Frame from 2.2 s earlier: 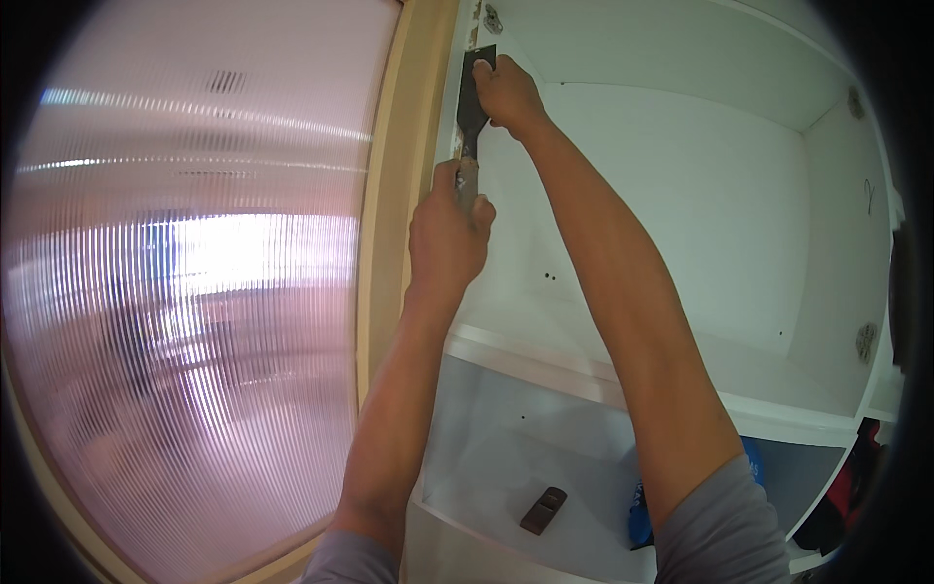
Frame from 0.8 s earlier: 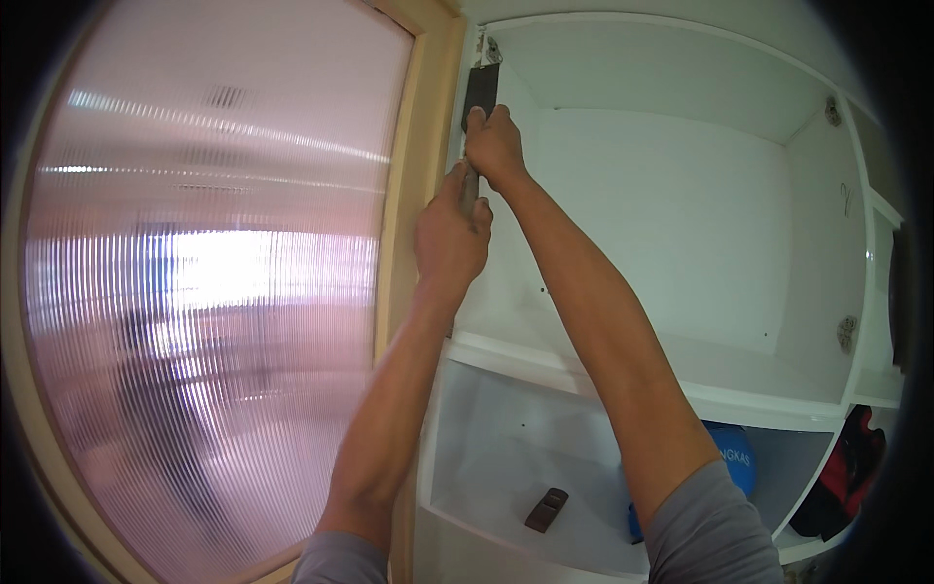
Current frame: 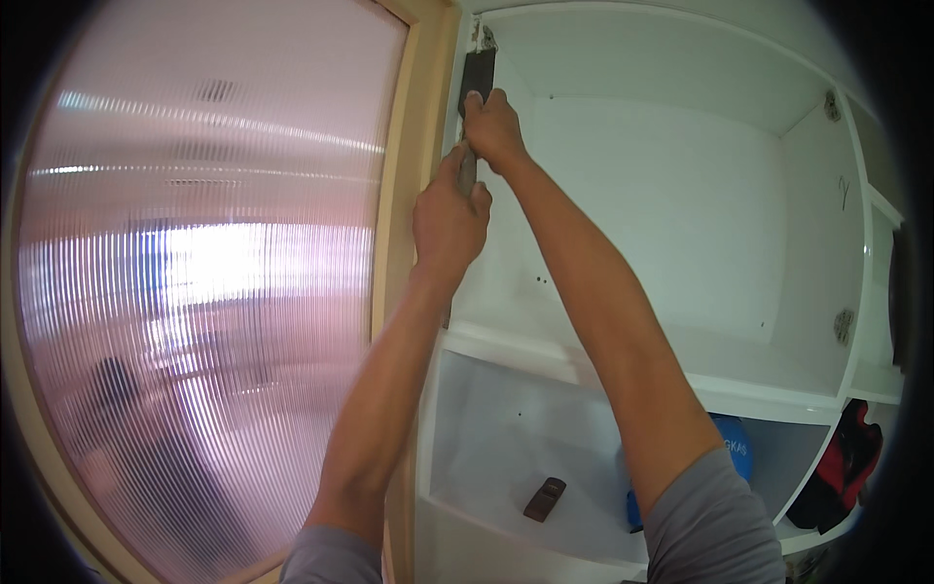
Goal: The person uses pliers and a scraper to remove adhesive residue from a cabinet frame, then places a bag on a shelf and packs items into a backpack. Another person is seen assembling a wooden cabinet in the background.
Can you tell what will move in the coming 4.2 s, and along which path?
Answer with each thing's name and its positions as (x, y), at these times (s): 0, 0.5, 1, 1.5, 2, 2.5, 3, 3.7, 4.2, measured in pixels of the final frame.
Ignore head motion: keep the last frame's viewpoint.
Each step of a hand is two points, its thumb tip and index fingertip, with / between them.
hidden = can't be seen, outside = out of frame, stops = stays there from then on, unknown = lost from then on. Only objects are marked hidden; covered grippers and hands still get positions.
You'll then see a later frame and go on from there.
wide dark chisel scraper with wooden handle: (471, 114) (476, 105) (472, 109) (475, 88) (473, 86) (470, 85) (472, 82) stops
left hand: (478, 190)/(459, 148) (482, 183)/(462, 146) (478, 179)/(459, 139) (481, 162)/(461, 123) (482, 157)/(462, 121) (481, 146)/(459, 109) (486, 141)/(462, 107) stops
right hand: (469, 94)/(484, 107) (472, 91)/(486, 105) (468, 86)/(482, 100) (474, 74)/(488, 87) (470, 72)/(484, 85) (460, 89)/(473, 102) (464, 85)/(481, 94) (467, 89)/(488, 93) (467, 82)/(488, 87)

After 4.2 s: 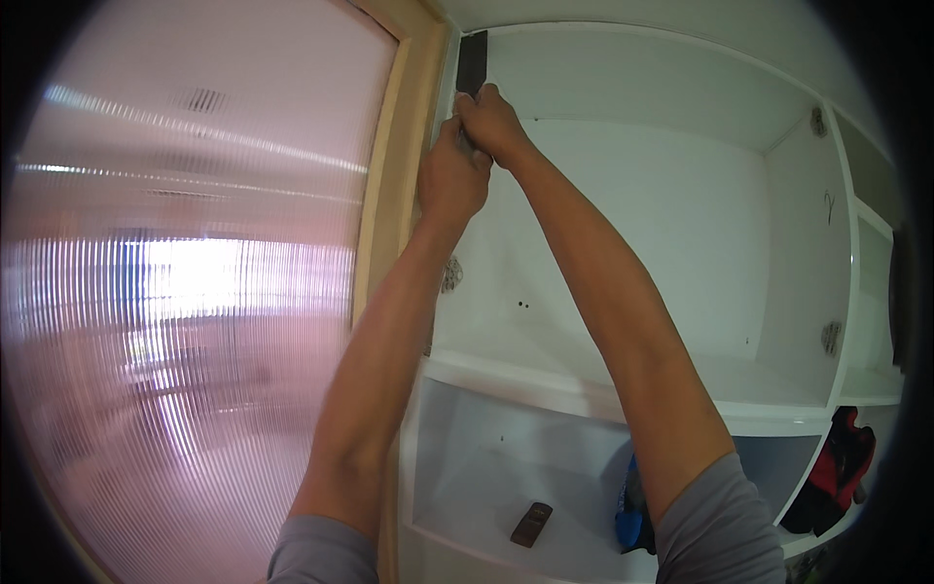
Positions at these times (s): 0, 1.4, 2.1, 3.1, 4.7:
wide dark chisel scraper with wooden handle: (468, 92) (472, 92) (481, 100) (760, 353) hidden
left hand: (484, 154)/(460, 118) (485, 153)/(461, 121) (489, 165)/(466, 130) (443, 56)/(436, 54) (446, 30)/(441, 30)
right hand: (459, 94)/(479, 102) (461, 97)/(477, 107) (473, 102)/(491, 112) (763, 346)/(749, 363) unknown

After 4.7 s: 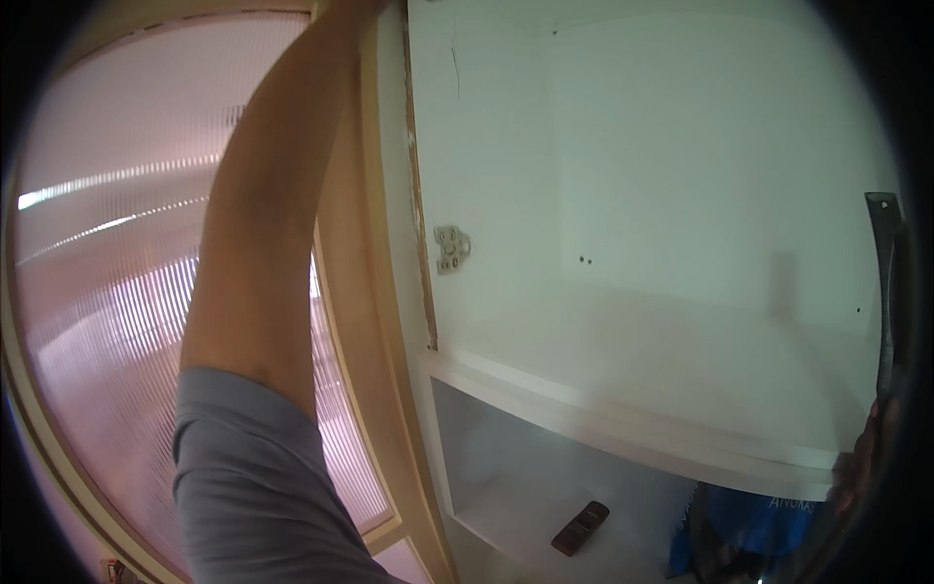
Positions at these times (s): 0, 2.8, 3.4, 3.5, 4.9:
wide dark chisel scraper with wooden handle: hidden (878, 388) (884, 378) (887, 373) (378, 308)
left hand: outside (420, 334)/(421, 295) (444, 296)/(416, 249) (439, 281)/(411, 234) (398, 468)/(376, 350)

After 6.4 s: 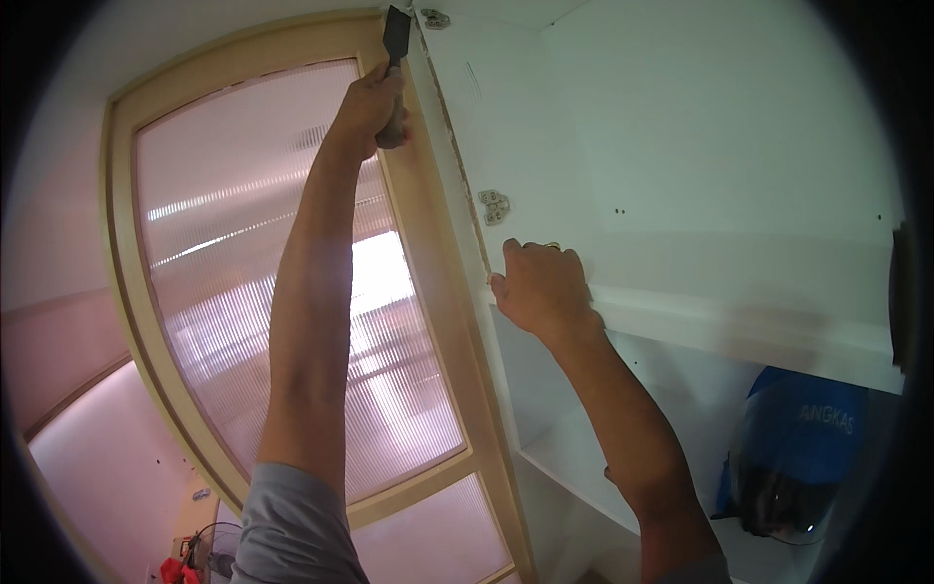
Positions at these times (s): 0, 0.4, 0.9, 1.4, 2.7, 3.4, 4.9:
wide dark chisel scraper with wooden handle: (394, 61) (416, 147) (443, 252) (428, 326) (541, 499) (585, 420) (572, 432)
left hand: (405, 81)/(394, 68) (424, 185)/(410, 162) (451, 314)/(434, 282) (451, 396)/(425, 354) (517, 537)/(524, 520) (550, 448)/(555, 428) (559, 436)/(551, 411)
right hand: (499, 279)/(520, 271) (498, 275)/(521, 270) (500, 271)/(518, 269) (521, 267)/(532, 255) (498, 92)/(490, 65) unknown

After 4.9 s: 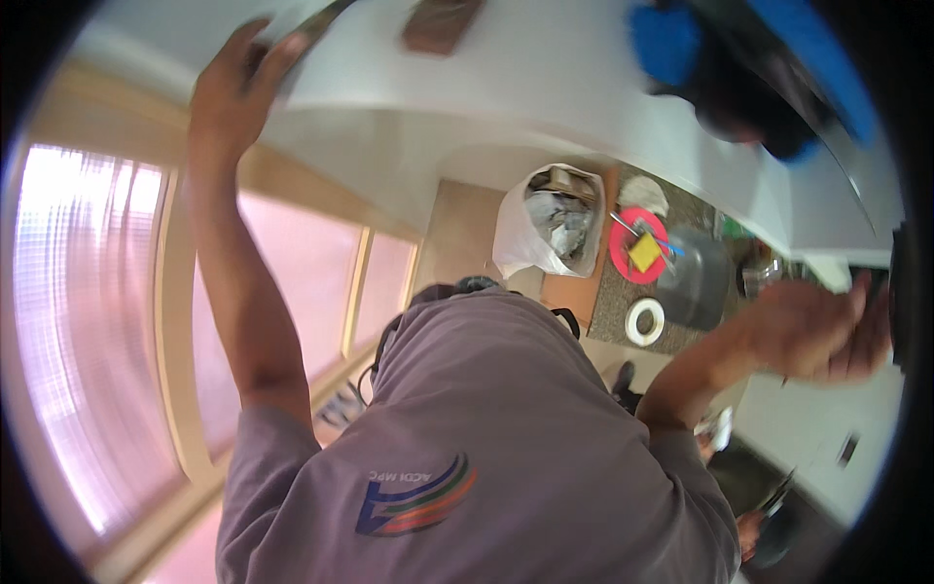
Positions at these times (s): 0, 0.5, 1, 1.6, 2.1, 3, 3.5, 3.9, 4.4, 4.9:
right hand: (863, 285)/(893, 307) (512, 225)/(509, 197) (416, 318)/(401, 301) (404, 464)/(385, 464) (406, 389)/(398, 380) (352, 417)/(350, 409) (332, 357)/(337, 349) (297, 309)/(303, 304) (245, 268)/(251, 264) (221, 261)/(227, 262)

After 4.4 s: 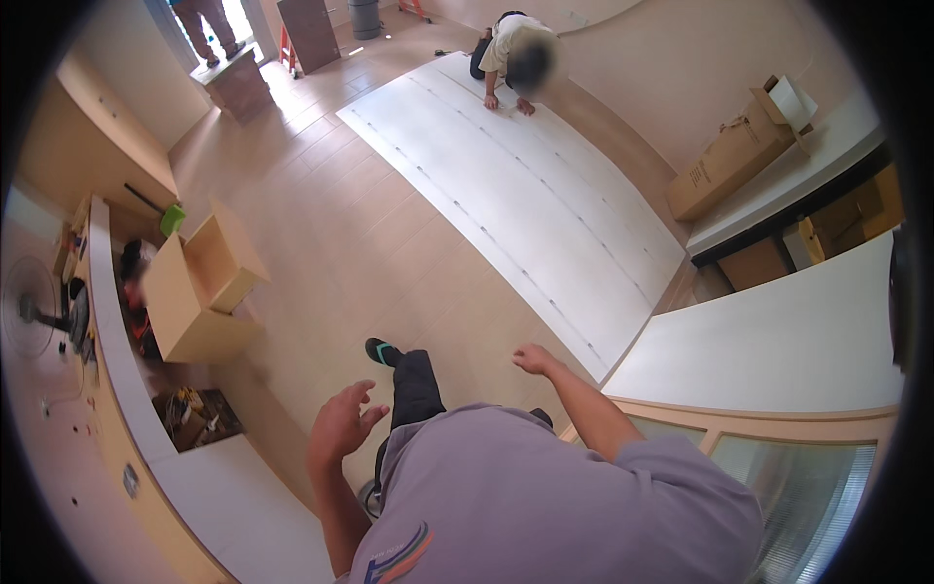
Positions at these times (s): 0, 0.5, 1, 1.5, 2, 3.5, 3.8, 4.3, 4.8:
left hand: (385, 410)/(371, 385) (296, 198)/(296, 189) (218, 221)/(213, 227) (223, 249)/(223, 257) (172, 223)/(175, 222) (254, 155)/(262, 163) (331, 168)/(336, 165) (362, 158)/(361, 159) (525, 277)/(524, 277)
right hand: (512, 360)/(516, 357) (464, 310)/(467, 317) (392, 175)/(396, 181) (290, 112)/(293, 115) (247, 114)/(242, 121) (220, 159)/(221, 161) (224, 216)/(226, 219) (266, 259)/(268, 265) (340, 344)/(340, 349)

